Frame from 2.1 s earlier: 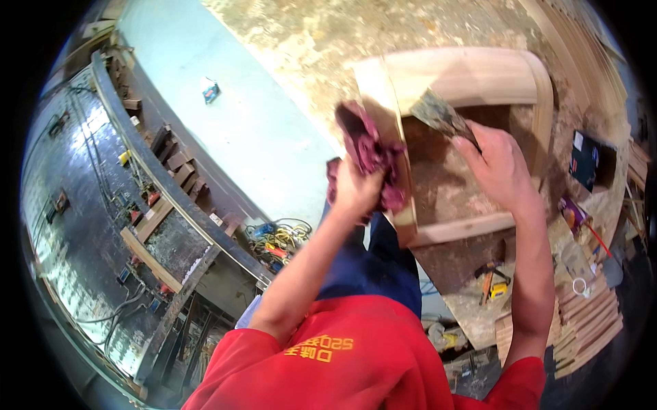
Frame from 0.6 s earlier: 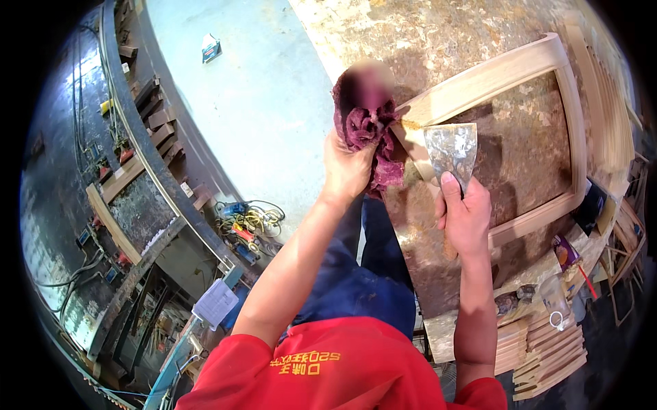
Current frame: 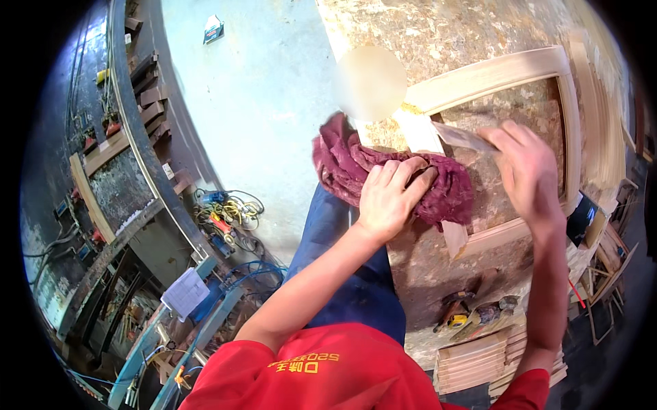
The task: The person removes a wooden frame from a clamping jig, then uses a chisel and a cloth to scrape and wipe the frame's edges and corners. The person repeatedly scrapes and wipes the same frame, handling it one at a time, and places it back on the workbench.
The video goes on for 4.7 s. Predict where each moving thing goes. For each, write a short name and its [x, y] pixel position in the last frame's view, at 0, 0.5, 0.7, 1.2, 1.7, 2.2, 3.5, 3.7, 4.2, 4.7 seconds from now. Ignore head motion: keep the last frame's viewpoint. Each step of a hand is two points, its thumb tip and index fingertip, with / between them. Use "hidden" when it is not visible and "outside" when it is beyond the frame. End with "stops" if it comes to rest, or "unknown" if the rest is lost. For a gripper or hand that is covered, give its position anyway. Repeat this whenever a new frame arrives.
light wooden frame: [491, 154] [501, 154] [497, 156] [507, 156] [507, 156] [507, 156] hidden hidden hidden hidden
maroon cloth: [388, 176] [394, 174] [393, 174] [365, 228] [302, 216] [255, 251] [316, 251] [315, 252] [322, 250] [324, 248]
wide metal putty knife: [474, 141] [469, 114] [497, 96] [415, 278] [491, 291] [492, 296] hidden hidden hidden hidden
left hand: [416, 189]/[430, 171] [421, 193]/[433, 172] [420, 196]/[429, 172] [367, 242]/[375, 223] [305, 215]/[306, 193] [261, 252]/[259, 231] [317, 249]/[319, 246] [316, 251]/[318, 248] [324, 250]/[324, 242] [326, 248]/[327, 242]
right hand: [504, 147]/[490, 127] [488, 109]/[479, 102] [496, 122]/[492, 128] [406, 284]/[405, 290] [480, 290]/[485, 290] [404, 321]/[407, 318] [407, 262]/[408, 260] [425, 264]/[425, 263] [468, 239]/[473, 242] [466, 243]/[474, 244]

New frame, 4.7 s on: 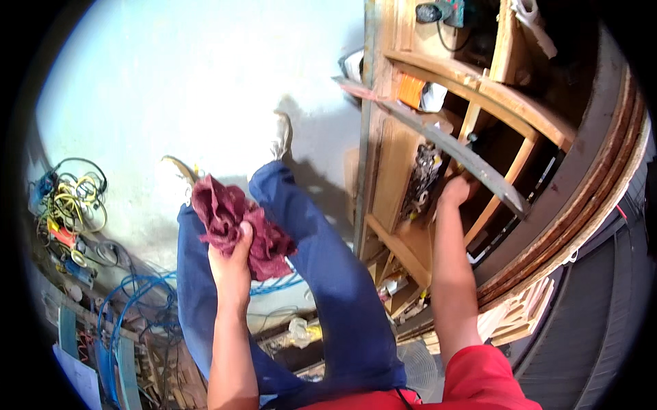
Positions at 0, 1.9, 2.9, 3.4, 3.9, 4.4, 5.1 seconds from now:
maroon cloth: [240, 225] [255, 254] [260, 254] [266, 262] [264, 254] [246, 337] hidden
wooden-handled chisel: hidden hidden hidden hidden hidden [386, 318] [586, 357]
left hand: [247, 225]/[242, 210] [259, 252]/[256, 242] [265, 254]/[260, 240] [275, 266]/[262, 250] [274, 257]/[262, 241] [251, 339]/[245, 312] unknown
right hand: [468, 165]/[471, 166] [439, 203]/[448, 206] [450, 177]/[457, 178] [499, 141]/[505, 143] [492, 139]/[503, 142] [388, 294]/[398, 292] [576, 376]/[597, 340]

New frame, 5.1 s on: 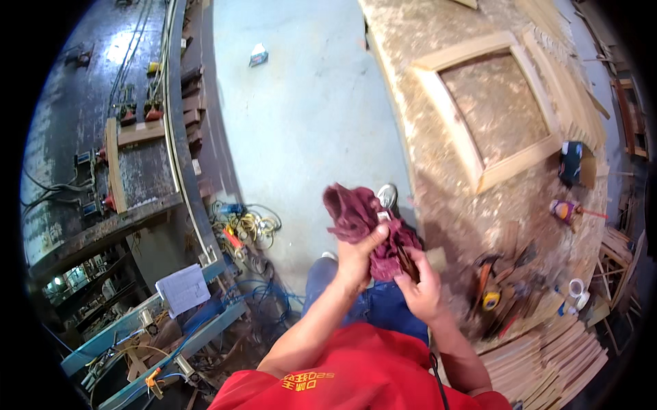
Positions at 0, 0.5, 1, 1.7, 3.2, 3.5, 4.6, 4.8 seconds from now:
light wooden frame: [493, 108] [493, 108] [484, 99] [487, 100] [485, 95] [486, 96] [474, 77] [474, 77]
maroon cloth: [370, 225] [429, 152] [412, 134] [412, 134] [415, 130] [415, 133] [404, 101] [401, 92]
wooden-handled chisel: [409, 264] [463, 115] [447, 96] [454, 96] [459, 70] [458, 63] [458, 94] [444, 99]
left hand: [388, 231]/[376, 209] [424, 162]/[422, 130] [420, 155]/[437, 111] [423, 161]/[438, 113] [422, 148]/[437, 112] [426, 167]/[437, 113] [413, 104]/[405, 93] [412, 91]/[406, 89]
right hand: [401, 272]/[407, 252] [468, 126]/[467, 118] [453, 111]/[452, 87] [459, 109]/[456, 87] [471, 77]/[455, 60] [472, 62]/[452, 57] [466, 106]/[455, 84] [453, 108]/[445, 92]

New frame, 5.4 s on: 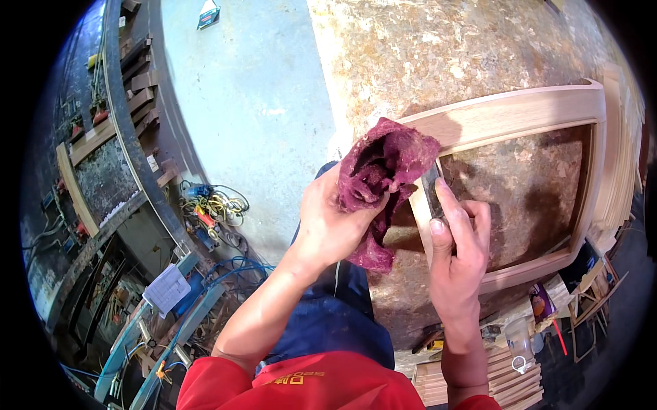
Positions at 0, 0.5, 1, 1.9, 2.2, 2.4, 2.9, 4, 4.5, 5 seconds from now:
light wooden frame: [508, 190] [513, 192] [517, 193] [510, 197] [511, 199] [510, 201] [502, 201] [471, 175] [466, 159] [452, 156]
maroon cloth: [382, 179] [390, 141] [372, 103] [383, 109] [386, 104] [385, 106] [402, 202] [321, 188] [323, 164] [305, 166]
wooden-handled chisel: [436, 205] [481, 207] [458, 200] [478, 198] [451, 195] [507, 208] [529, 270] [416, 230] [407, 203] [443, 194]
left hand: [385, 196]/[379, 171] [422, 149]/[410, 99] [401, 109]/[374, 79] [410, 117]/[382, 80] [410, 115]/[382, 77] [407, 113]/[381, 77] [417, 213]/[401, 178] [332, 169]/[332, 153] [343, 162]/[341, 146] [331, 168]/[316, 149]
right hand: [446, 219]/[451, 183] [478, 226]/[492, 193] [460, 223]/[463, 190] [476, 216]/[480, 180] [461, 212]/[462, 174] [502, 224]/[511, 195] [519, 273]/[533, 258] [429, 245]/[417, 211] [420, 227]/[404, 192] [428, 211]/[426, 171]

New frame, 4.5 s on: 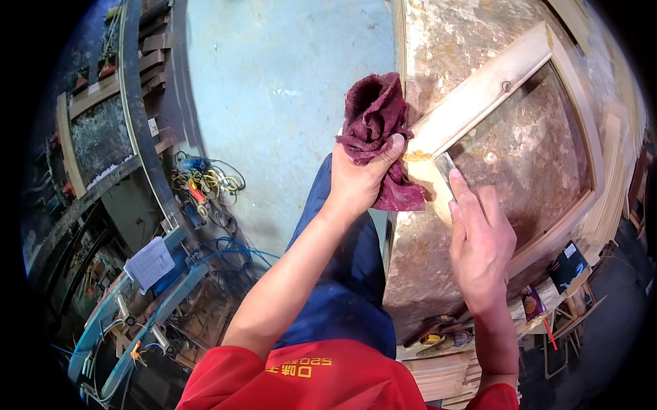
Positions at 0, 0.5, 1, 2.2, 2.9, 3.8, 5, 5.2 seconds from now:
maroon cloth: [380, 138] [365, 137] [402, 123] [363, 144] [385, 149] [386, 146] stops
wooden-handled chisel: [455, 184] [490, 179] [501, 196] [451, 187] [468, 175] [433, 203] [464, 183] [460, 185]
left hand: [404, 139]/[397, 126] [393, 142]/[375, 124] [408, 129]/[392, 104] [399, 174]/[383, 144] [406, 157]/[391, 132] [412, 153]/[396, 135] [413, 151]/[394, 131] [412, 151]/[394, 129]
right hand: [462, 208]/[456, 174] [473, 193]/[482, 157] [488, 208]/[502, 175] [451, 203]/[454, 170] [487, 184]/[476, 159] [459, 188]/[441, 183] [484, 195]/[471, 167] [474, 204]/[464, 175]

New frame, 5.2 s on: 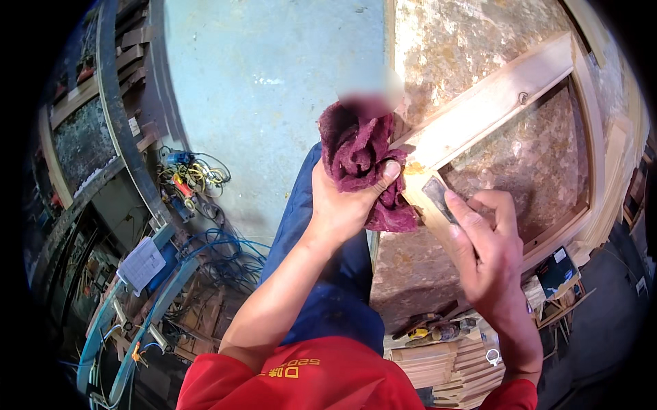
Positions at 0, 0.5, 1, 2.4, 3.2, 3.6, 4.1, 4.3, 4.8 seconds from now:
light wooden frame: [503, 167] [502, 165] [503, 164] [504, 167] [508, 164] [510, 166] [517, 164] [517, 160] [519, 157]
maroon cloth: [364, 159] [359, 156] [357, 154] [351, 206] [361, 159] [357, 155] [374, 136] [387, 139] [385, 143]
wooden-handled chisel: [449, 208] [440, 207] [495, 193] [414, 249] [439, 208] [432, 207] [481, 200] [456, 191] [461, 187]
left hand: [398, 167]/[379, 139] [392, 164]/[374, 135] [393, 163]/[375, 137] [368, 201]/[349, 170] [398, 168]/[378, 146] [394, 166]/[376, 145] [413, 156]/[380, 129] stops
right hand: [462, 229]/[454, 197] [450, 229]/[446, 194] [479, 210]/[497, 170] [427, 258]/[426, 238] [440, 224]/[447, 196] [432, 217]/[446, 192] [477, 204]/[479, 180] [467, 205]/[464, 179] [467, 217]/[468, 180]

